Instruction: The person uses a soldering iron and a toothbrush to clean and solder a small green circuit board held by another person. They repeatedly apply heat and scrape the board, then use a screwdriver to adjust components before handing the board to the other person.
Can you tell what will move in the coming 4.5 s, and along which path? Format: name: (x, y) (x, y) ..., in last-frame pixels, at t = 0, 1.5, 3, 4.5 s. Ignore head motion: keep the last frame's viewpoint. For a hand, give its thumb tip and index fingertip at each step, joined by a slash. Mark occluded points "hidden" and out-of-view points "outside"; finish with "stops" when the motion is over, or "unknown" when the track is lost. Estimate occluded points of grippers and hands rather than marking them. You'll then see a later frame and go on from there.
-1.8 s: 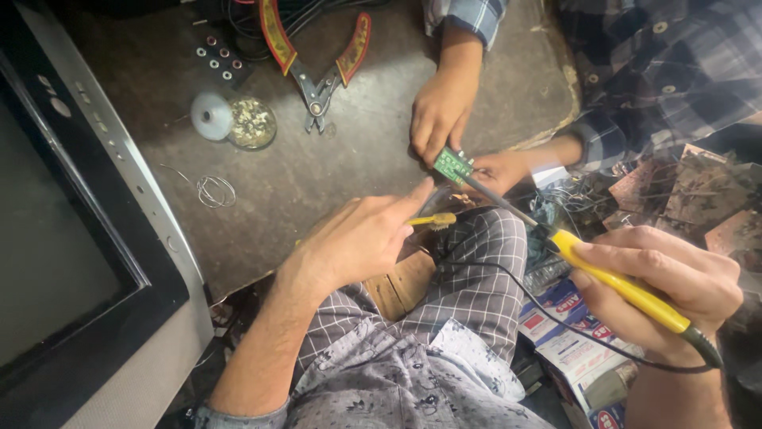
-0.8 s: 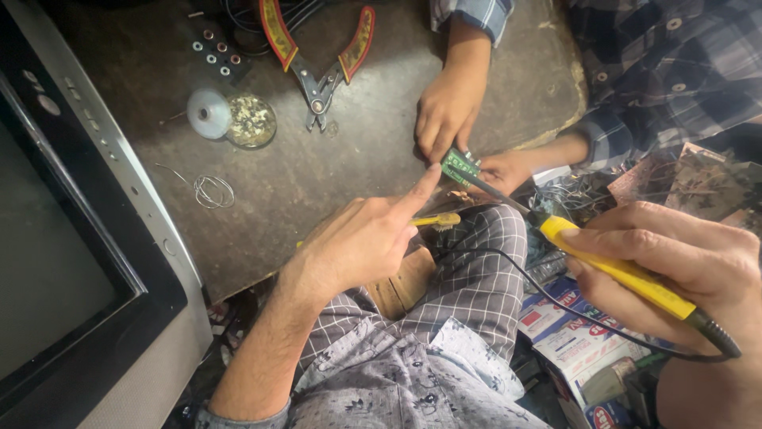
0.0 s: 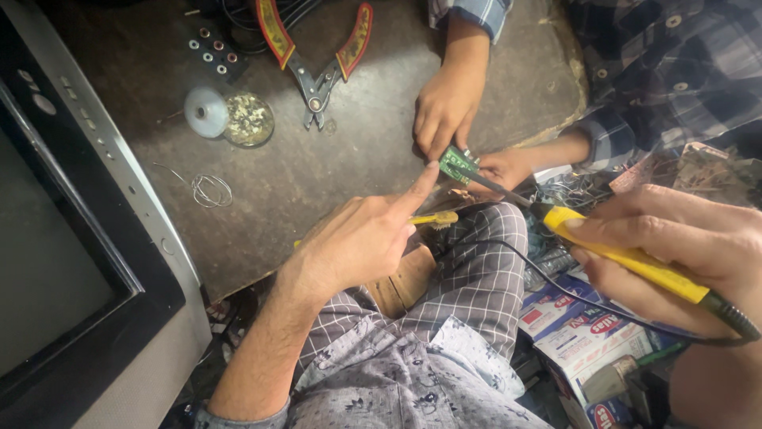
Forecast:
yellow soldering iron: (583, 232) (647, 226) (594, 169) (691, 227)
yellow toothbrush: (417, 220) (435, 239) (441, 218) (354, 235)
left hand: (408, 236)/(429, 156) (420, 245)/(425, 193) (435, 232)/(431, 152) (381, 229)/(408, 195)
right hand: (582, 255)/(568, 219) (670, 251)/(667, 233) (621, 171)/(609, 164) (727, 240)/(718, 223)

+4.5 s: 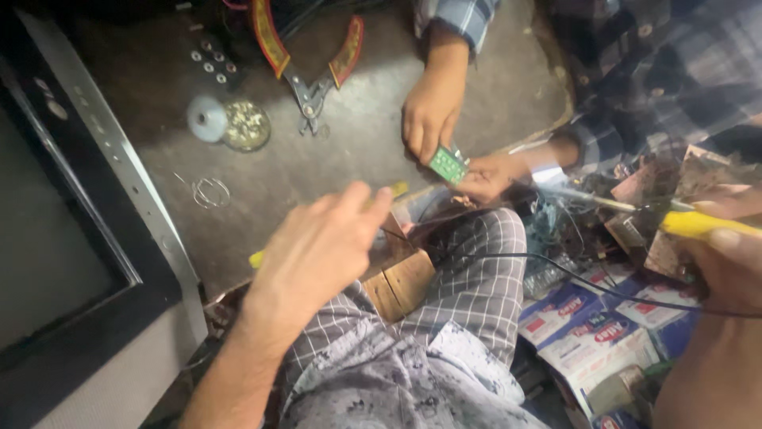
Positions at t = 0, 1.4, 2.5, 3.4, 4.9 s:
yellow soldering iron: (681, 224) (530, 305) hidden hidden hidden
small green circuit board: (448, 164) (482, 212) (326, 226) (446, 195) (438, 174)
long red-handled screwdriver: hidden hidden hidden (471, 242) (531, 297)
wooden tool drawer: hidden hidden (418, 162) (391, 231) (391, 231)
left hand: (365, 225)/(391, 191) (514, 220)/(510, 225) (314, 272)/(322, 231) (470, 208)/(448, 191) (465, 210)/(450, 171)
right hand: (718, 236)/(708, 220) (520, 304)/(518, 277) (372, 199)/(376, 204) (479, 233)/(478, 214) (551, 348)/(564, 316)

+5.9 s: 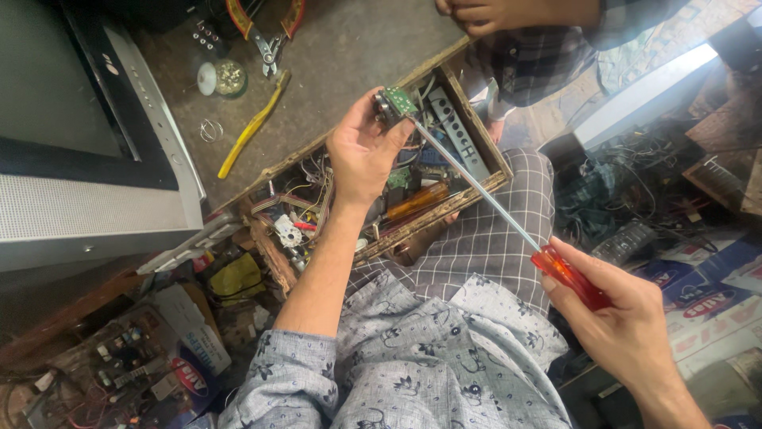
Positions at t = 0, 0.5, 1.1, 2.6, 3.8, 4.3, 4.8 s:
small green circuit board: (395, 105) (392, 103) (391, 98) (364, 100) (344, 125) (354, 120) (361, 121)
long red-handled screwdriver: (510, 219) (502, 208) (503, 203) (545, 228) (483, 206) (471, 220) (471, 213)
left hand: (412, 117)/(391, 79) (411, 106)/(395, 70) (409, 105)/(393, 73) (348, 100)/(374, 95) (317, 135)/(323, 119) (341, 138)/(340, 116) (342, 129)/(348, 119)
right hand: (551, 285)/(559, 240) (542, 267)/(546, 225) (540, 258)/(547, 216) (589, 299)/(603, 250) (517, 274)/(526, 229) (513, 277)/(513, 234) (524, 263)/(515, 228)

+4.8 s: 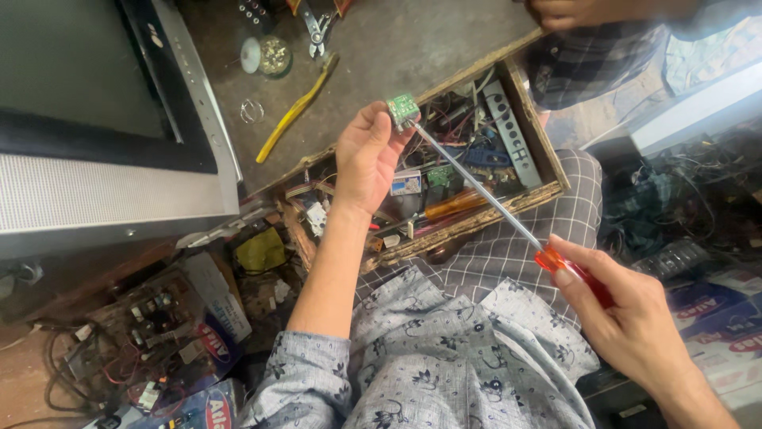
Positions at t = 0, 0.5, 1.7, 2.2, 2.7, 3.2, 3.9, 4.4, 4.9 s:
small green circuit board: (402, 111) (401, 102) (395, 96) (398, 96) (396, 95) (401, 97) (393, 91) (396, 91) (345, 79)
long red-handled screwdriver: (510, 218) (496, 212) (484, 203) (494, 202) (486, 198) (509, 189) (481, 192) (484, 193) (521, 177)
left hand: (382, 118)/(389, 108) (371, 102)/(393, 89) (372, 101)/(393, 89) (375, 100)/(397, 87) (374, 96)/(397, 83) (379, 88)/(401, 76) (371, 88)/(396, 79) (372, 90)/(396, 86) (307, 83)/(343, 79)
right hand: (561, 278)/(556, 239) (548, 270)/(529, 228) (516, 266)/(510, 221) (542, 261)/(525, 227) (532, 264)/(515, 225) (562, 243)/(546, 216) (520, 259)/(512, 219) (521, 260)/(515, 219) (576, 245)/(570, 199)

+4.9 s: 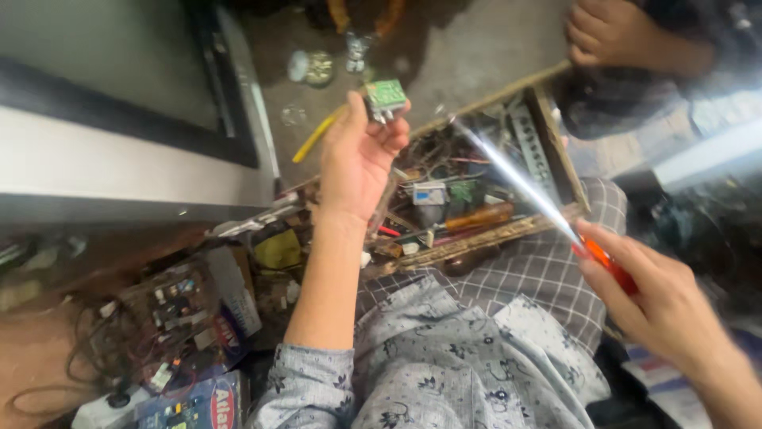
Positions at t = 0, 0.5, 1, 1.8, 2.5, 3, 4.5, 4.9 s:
small green circuit board: (385, 98) (386, 109) (394, 117) (399, 115) (334, 94) (367, 134) (391, 189) (426, 164)
long red-handled screwdriver: (542, 203) (485, 215) (485, 218) (484, 214) (509, 220) (458, 191) (453, 146) (453, 146)
left hand: (350, 99)/(382, 98) (352, 112)/(382, 100) (364, 116)/(390, 98) (380, 114)/(397, 96) (318, 87)/(345, 87) (394, 144)/(352, 98) (352, 111)/(410, 165) (405, 137)/(429, 100)
right hand: (592, 273)/(589, 228) (530, 282)/(525, 240) (538, 280)/(517, 251) (522, 280)/(520, 240) (548, 285)/(544, 229) (461, 219)/(462, 186) (374, 200)/(380, 139) (412, 153)/(411, 113)

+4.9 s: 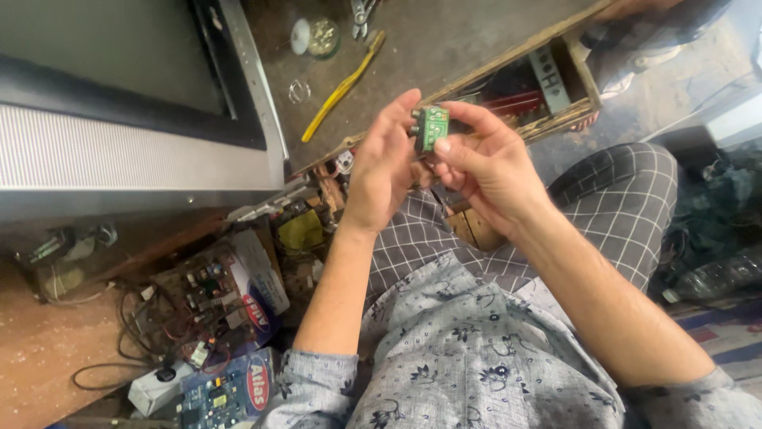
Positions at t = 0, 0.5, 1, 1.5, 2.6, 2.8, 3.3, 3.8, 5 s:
yellow soldering iron: hidden hidden hidden hidden (544, 156) (543, 160) (502, 142) (497, 140) (504, 135)
small green circuit board: (432, 129) (390, 117) (365, 115) (358, 130) (406, 91) (410, 82) stops
left hand: (407, 100)/(434, 59) (361, 62)/(409, 63) (338, 70)/(375, 61) (388, 124)/(339, 87) (413, 100)/(401, 64) (414, 88)/(403, 67) (408, 86)/(402, 63) stops
right hand: (415, 117)/(414, 74) (450, 186)/(451, 176) (432, 139)/(440, 122) (431, 126)/(432, 121) (543, 175)/(562, 135) (544, 177)/(560, 146) (514, 157)/(514, 127) (504, 152)/(503, 126) (509, 141)/(507, 123)

